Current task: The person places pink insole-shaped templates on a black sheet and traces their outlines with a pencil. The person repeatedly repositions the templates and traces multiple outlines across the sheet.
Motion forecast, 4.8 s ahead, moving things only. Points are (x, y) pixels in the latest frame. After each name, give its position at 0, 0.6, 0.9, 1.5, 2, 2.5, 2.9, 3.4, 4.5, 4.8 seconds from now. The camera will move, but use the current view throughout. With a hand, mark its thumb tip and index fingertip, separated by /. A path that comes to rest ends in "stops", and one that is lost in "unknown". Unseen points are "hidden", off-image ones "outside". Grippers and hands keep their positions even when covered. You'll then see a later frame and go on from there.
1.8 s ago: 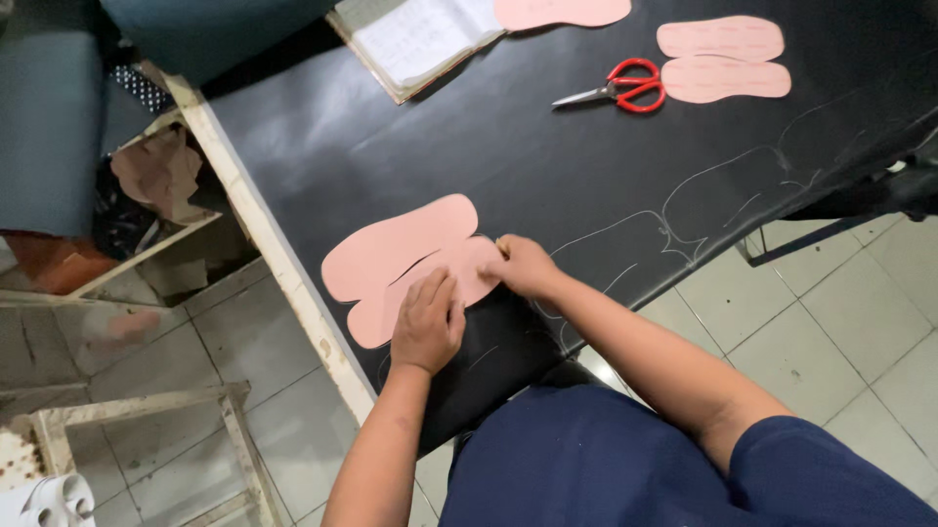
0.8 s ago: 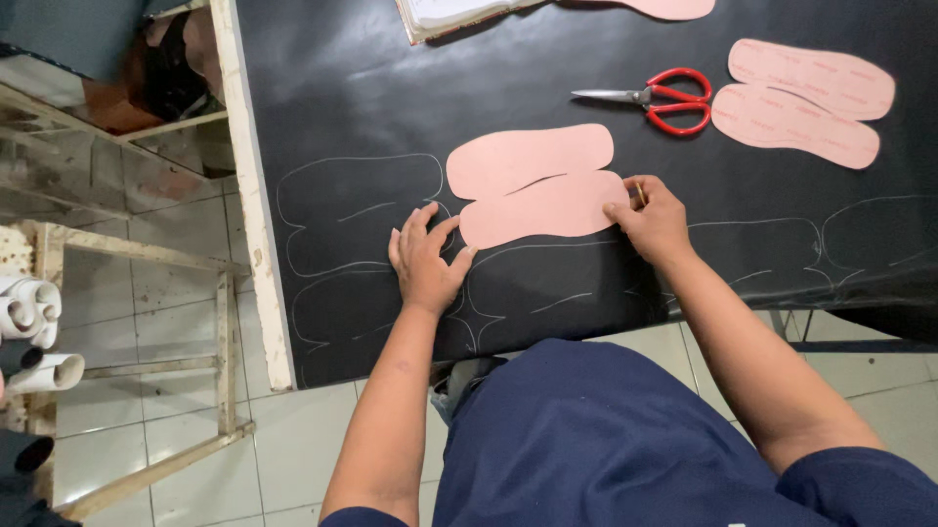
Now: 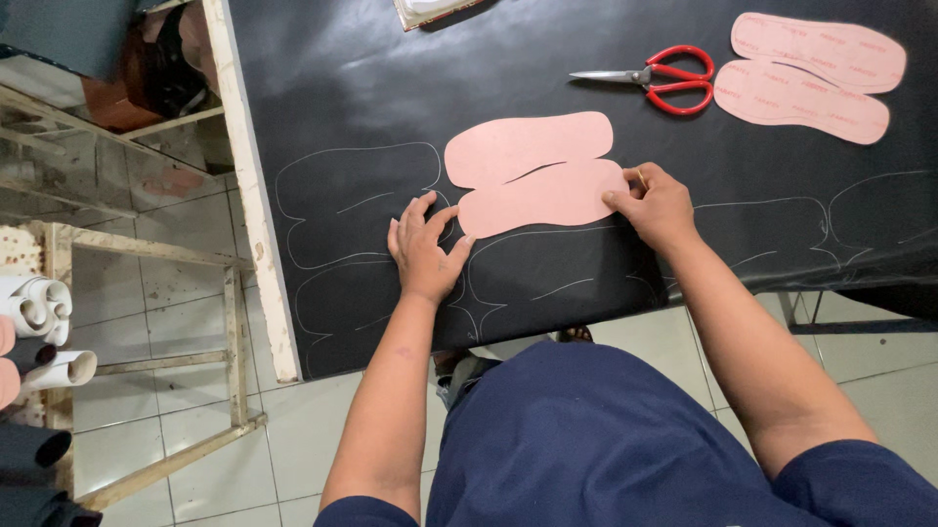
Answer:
short yellowish pencil: (642, 179) (639, 182) (636, 180) (477, 189) (455, 187) (436, 149) (512, 106) (616, 117) (630, 166) (618, 214)
left hand: (473, 241)/(457, 213) (472, 243)/(457, 215) (471, 241)/(455, 213) (542, 231)/(525, 198) (537, 234)/(540, 207) (531, 241)/(534, 213) (526, 239)/(534, 210) (521, 245)/(535, 207) (524, 254)/(535, 211) (536, 206)/(530, 205)
right hand: (607, 196)/(627, 178) (606, 197)/(627, 180) (604, 196)/(627, 181) (476, 194)/(476, 192) (448, 193)/(450, 193) (426, 155)/(426, 149) (497, 102)/(503, 99) (607, 117)/(608, 115) (627, 162)/(630, 159) (618, 213)/(621, 207)

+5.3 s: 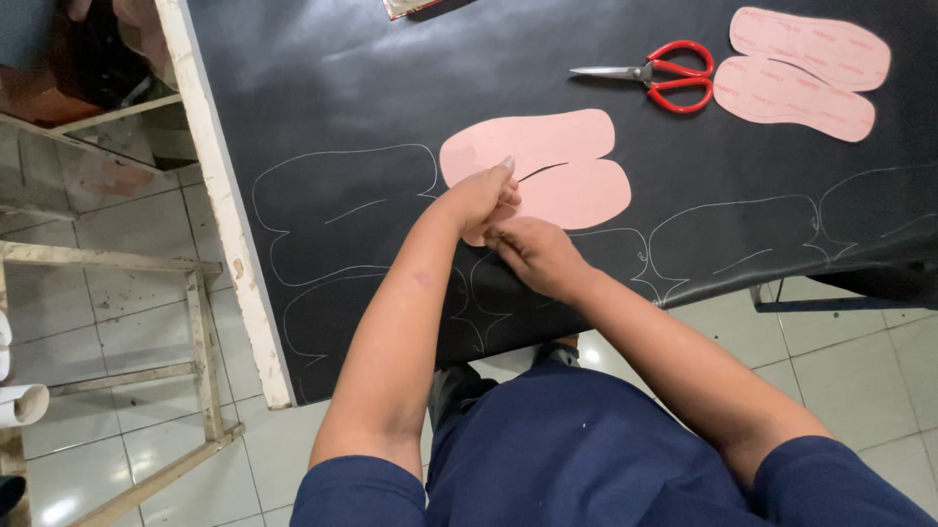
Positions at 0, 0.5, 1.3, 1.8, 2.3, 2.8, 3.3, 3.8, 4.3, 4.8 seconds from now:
plain pink double-insole template: (536, 174) (532, 173) (534, 172) (533, 173) (530, 177) (528, 179) (521, 183) (599, 156) (685, 137) (687, 136)
pink double-insole template with red print: (802, 73) (802, 73) (802, 73) (802, 73) (790, 73) (730, 62) outside stops
red-handled scissors: (649, 73) (649, 73) (649, 73) (631, 71) outside stops
short yellowish pencil: (491, 239) (555, 178) (606, 137) (688, 68) (765, 3) outside (635, 166) (713, 154) (790, 142) (794, 138)
left hand: (511, 158)/(524, 189) (507, 227)/(518, 212) (511, 227)/(512, 212) (510, 228)/(511, 205) (507, 227)/(509, 205) (507, 230)/(507, 209) (503, 233)/(501, 210) (587, 227)/(568, 195) (622, 215)/(603, 189) (624, 209)/(604, 187)
right hand: (496, 248)/(490, 240) (555, 177)/(551, 175) (604, 140)/(600, 138) (661, 75)/(667, 50) (736, 60)/outside outside/(773, 8) (612, 177)/(605, 181) (681, 166)/(679, 160) (761, 152)/(766, 142) (762, 152)/(767, 143)

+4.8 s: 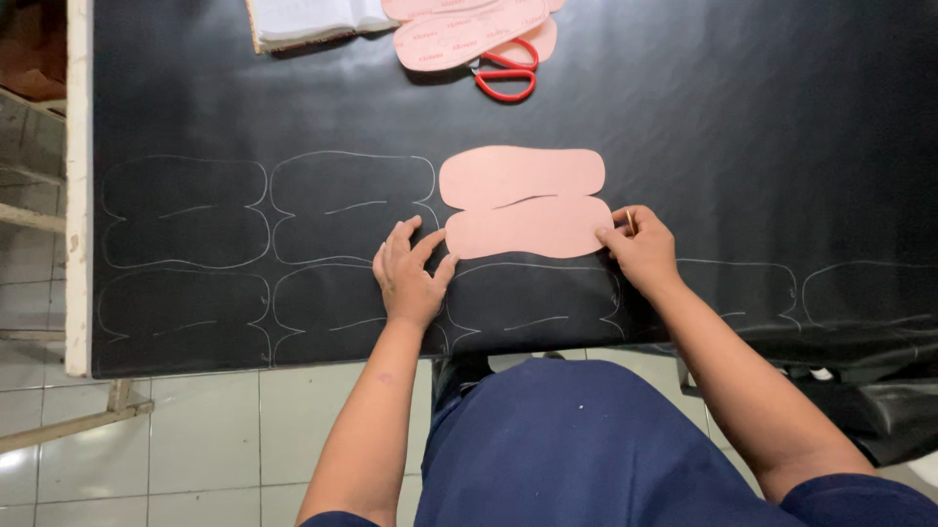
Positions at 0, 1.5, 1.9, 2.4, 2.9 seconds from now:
short yellowish pencil: (630, 221) (629, 226) (624, 227) (478, 208) (440, 230)
left hand: (456, 259)/(442, 235) (454, 267)/(442, 244) (452, 268)/(445, 247) (526, 254)/(499, 240) (522, 276)/(523, 256)
right hand: (599, 229)/(610, 222) (599, 236)/(611, 232) (599, 239)/(616, 236) (486, 210)/(483, 207) (438, 231)/(442, 228)

